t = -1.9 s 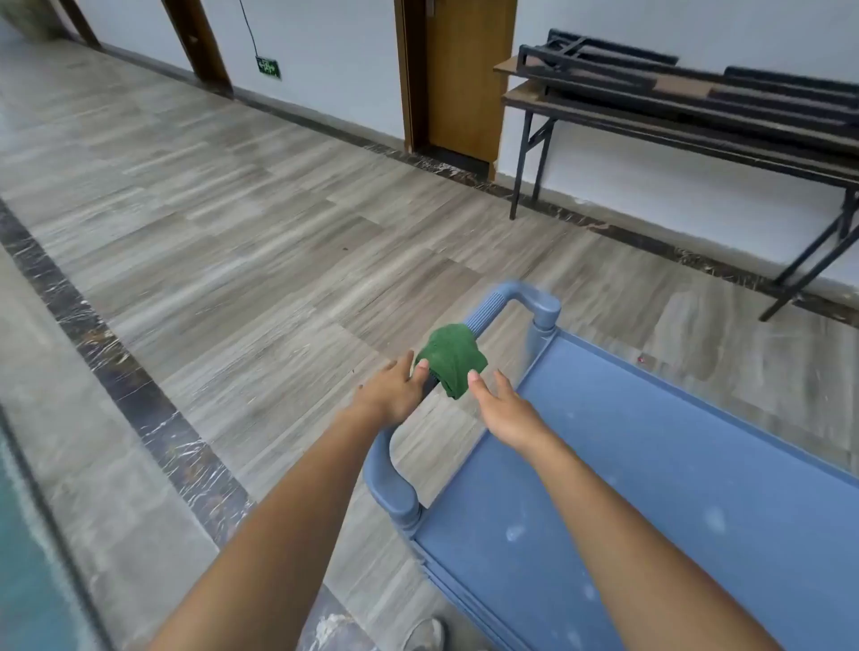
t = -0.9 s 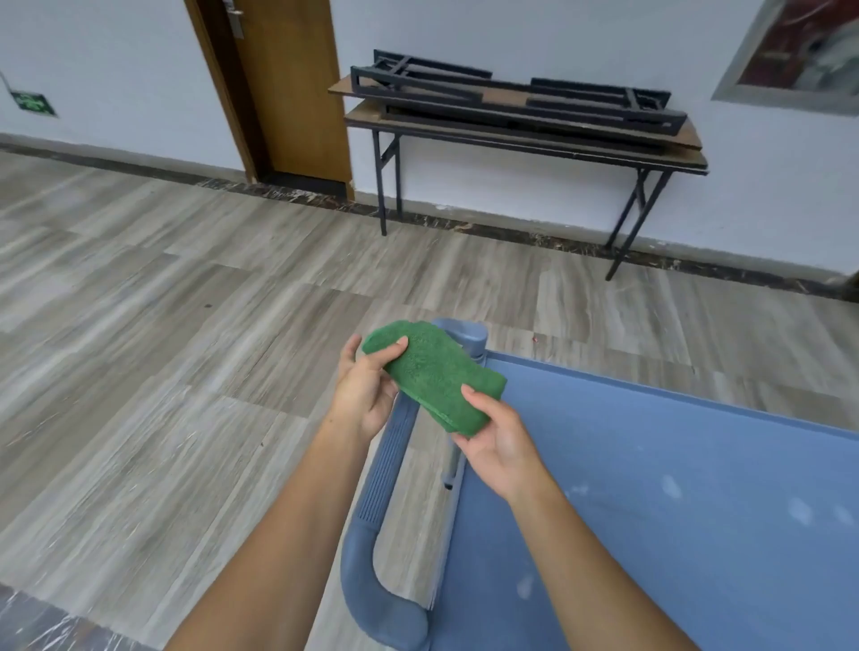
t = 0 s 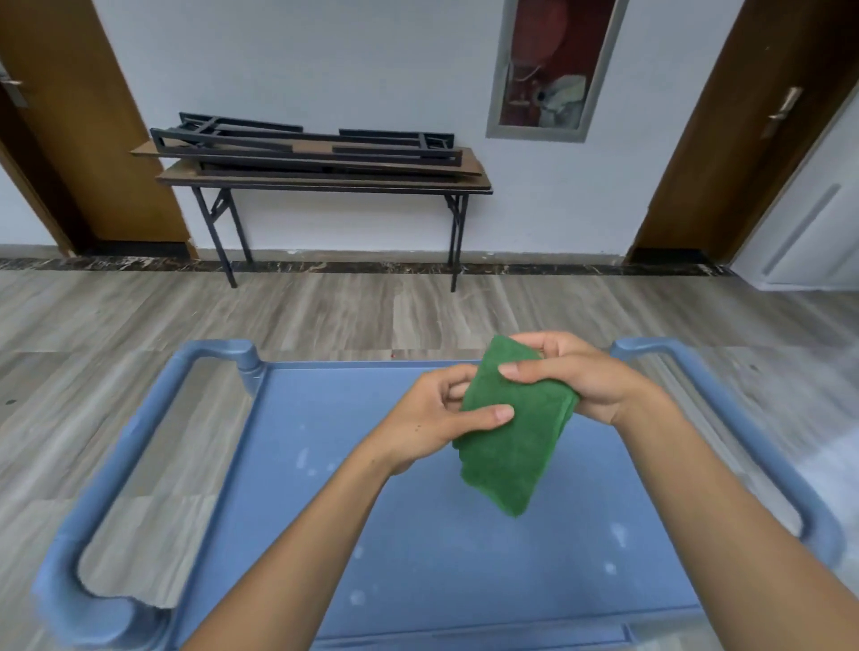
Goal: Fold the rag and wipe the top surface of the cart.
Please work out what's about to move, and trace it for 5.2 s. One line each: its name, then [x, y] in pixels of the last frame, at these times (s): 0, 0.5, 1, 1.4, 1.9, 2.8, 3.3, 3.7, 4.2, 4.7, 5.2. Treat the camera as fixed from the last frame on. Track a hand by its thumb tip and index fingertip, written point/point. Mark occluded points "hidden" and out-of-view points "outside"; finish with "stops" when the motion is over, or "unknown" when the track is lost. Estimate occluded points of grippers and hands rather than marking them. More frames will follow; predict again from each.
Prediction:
green rag: [515, 423] [686, 437] [716, 496] [645, 532] [642, 545] [592, 451] [573, 395] [601, 487] [615, 540] [556, 400] [564, 433]
left hand: [503, 405]/[505, 376] [685, 385]/[658, 363] [627, 458]/[617, 439] [583, 564]/[566, 538] [554, 564]/[526, 531] [549, 568]/[527, 525] [513, 541]/[502, 520] [547, 561]/[518, 522] [549, 558]/[517, 517] [534, 547]/[498, 520] [541, 553]/[508, 516]
right hand: [500, 367]/[481, 360] [739, 396]/[615, 380] [719, 467]/[680, 463] [633, 543]/[651, 511] [630, 518]/[622, 484] [576, 436]/[576, 410] [558, 382]/[560, 362] [587, 482]/[583, 450] [598, 534]/[594, 495] [541, 392]/[543, 370] [548, 429]/[547, 403]

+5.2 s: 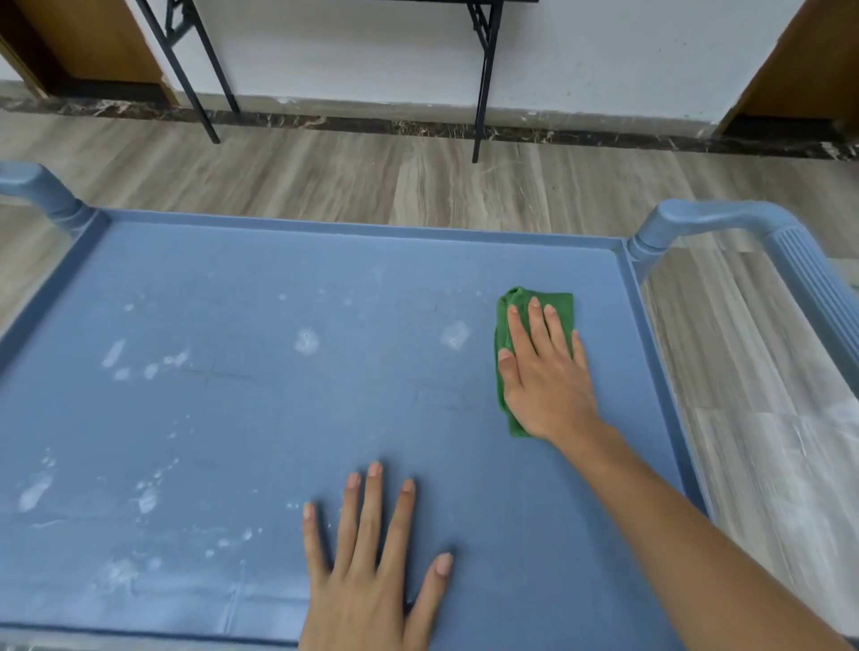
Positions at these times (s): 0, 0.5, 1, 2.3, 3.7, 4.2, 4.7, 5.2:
green rag: [536, 358] [536, 546] [508, 386] [509, 530] [472, 289] [478, 488] [449, 344] [443, 278]
left hand: [436, 550]/[400, 482] [435, 557]/[405, 487] [435, 548]/[404, 481] [434, 540]/[408, 479] [392, 245]/[401, 217] [393, 245]/[403, 217] [394, 247]/[400, 214] [356, 249]/[361, 216]
right hand: [510, 351]/[520, 308] [504, 563]/[517, 492] [481, 380]/[494, 332] [484, 559]/[492, 488] [448, 287]/[457, 251] [449, 512]/[458, 471] [425, 344]/[434, 301] [420, 275]/[431, 241]

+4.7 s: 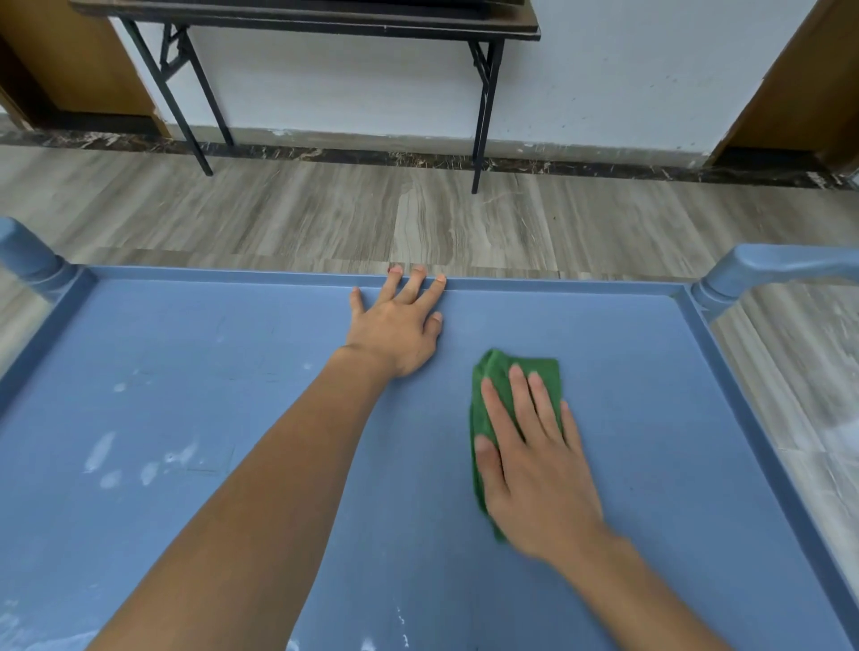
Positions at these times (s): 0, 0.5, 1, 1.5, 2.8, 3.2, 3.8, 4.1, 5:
green rag: [517, 436] [494, 346] [510, 584] [492, 590] outside [411, 496] [389, 335] [367, 494] [338, 393]
left hand: [435, 310]/[439, 271] [390, 313]/[393, 274] [392, 310]/[393, 274] [384, 316]/[384, 270] [366, 307]/[369, 268] [316, 290]/[319, 258] [308, 299]/[317, 264] [294, 305]/[317, 265] [281, 305]/[310, 266]
right hand: [488, 438]/[492, 381] [468, 344]/[476, 302] [482, 616]/[482, 543] [464, 610]/[464, 530] outside/[423, 643] [384, 514]/[391, 447] [370, 346]/[376, 305] [344, 512]/[354, 450] [315, 405]/[324, 355]

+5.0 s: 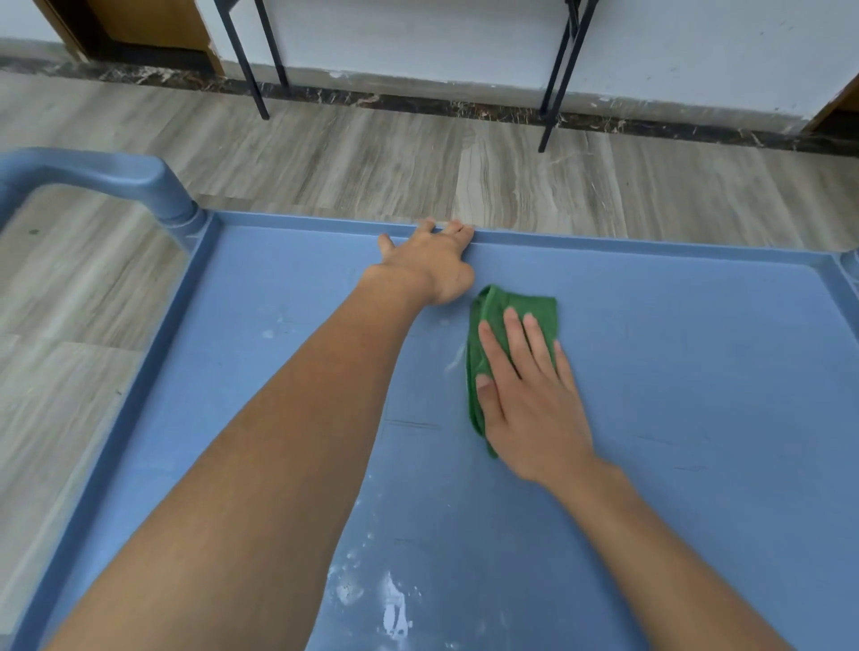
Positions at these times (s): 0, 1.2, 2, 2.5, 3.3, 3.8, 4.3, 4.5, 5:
green rag: [511, 365] [499, 584] [424, 283] [421, 546] [387, 473] [376, 282] [331, 552] [332, 608] [316, 388]
left hand: [446, 270]/[467, 229] [384, 268]/[422, 220] [356, 262]/[387, 217] [355, 265]/[387, 216] [313, 263]/[350, 217] [288, 264]/[317, 214] [284, 258]/[313, 216] [272, 255]/[313, 215] [240, 250]/[277, 208]
right hand: [491, 376]/[492, 325] [472, 605]/[477, 566] [401, 292]/[408, 250] [385, 567]/[396, 516] [354, 499]/[368, 431] [351, 294]/[362, 252] [300, 591]/[323, 518] outside/[324, 584] [287, 407]/[306, 353]

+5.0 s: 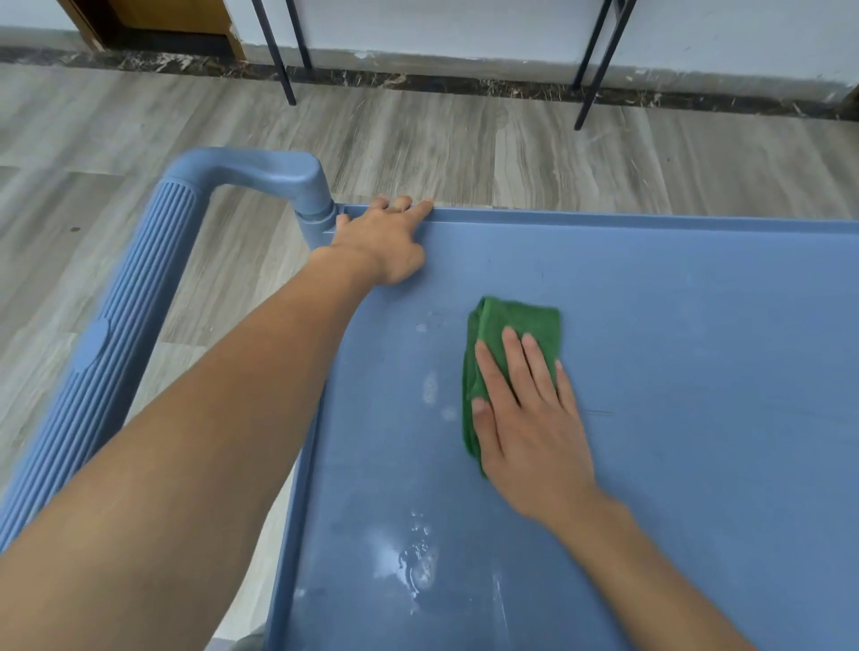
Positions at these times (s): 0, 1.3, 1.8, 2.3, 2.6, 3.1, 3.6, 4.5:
green rag: [511, 383] [466, 553] [426, 266] [429, 439] [450, 608] [405, 351] [379, 375] [391, 587]
left hand: [400, 245]/[425, 201] [391, 236]/[407, 195] [383, 241]/[392, 215] [320, 304]/[320, 267] [309, 354]/[315, 335] [280, 457]/[295, 398] [299, 426]/[305, 348] [365, 464]/[363, 387]
right hand: [487, 402]/[491, 348] [440, 584]/[440, 513] [403, 278]/[408, 235] [405, 477]/[408, 412] outside/[432, 592] [379, 378]/[384, 324] [351, 426]/[355, 359] outside/[386, 599]

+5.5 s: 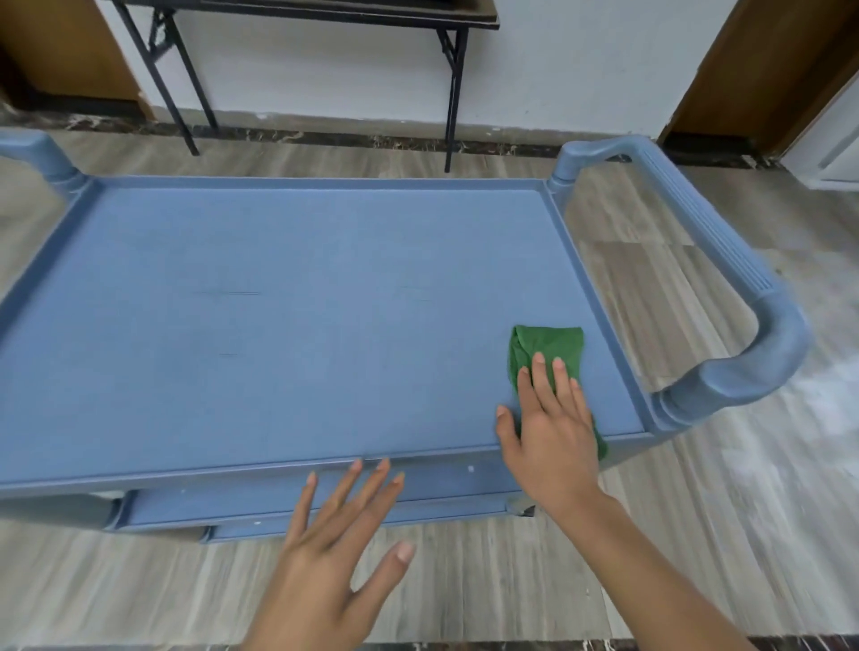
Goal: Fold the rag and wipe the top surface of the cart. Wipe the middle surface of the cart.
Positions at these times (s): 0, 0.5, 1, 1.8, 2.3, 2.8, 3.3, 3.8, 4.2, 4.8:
green rag: [550, 387] [554, 400] [599, 407] [537, 502] [500, 461] [494, 454] [484, 375] [485, 327] [484, 379] [478, 414]
left hand: [408, 547]/[401, 481] [567, 337]/[538, 321] [637, 357]/[616, 356] [550, 516]/[538, 472] [488, 473]/[484, 442] [461, 479]/[447, 435] [455, 471]/[445, 443] [450, 464]/[439, 438] [456, 468]/[441, 436] [441, 465]/[422, 430]
right hand: [503, 407]/[527, 369] [558, 385]/[566, 379] [599, 420]/[600, 382] [553, 470]/[549, 473] [497, 411]/[514, 395] [482, 455]/[491, 423] [474, 373]/[482, 350] [472, 325]/[482, 306] [476, 383]/[481, 359] [470, 417]/[473, 389]

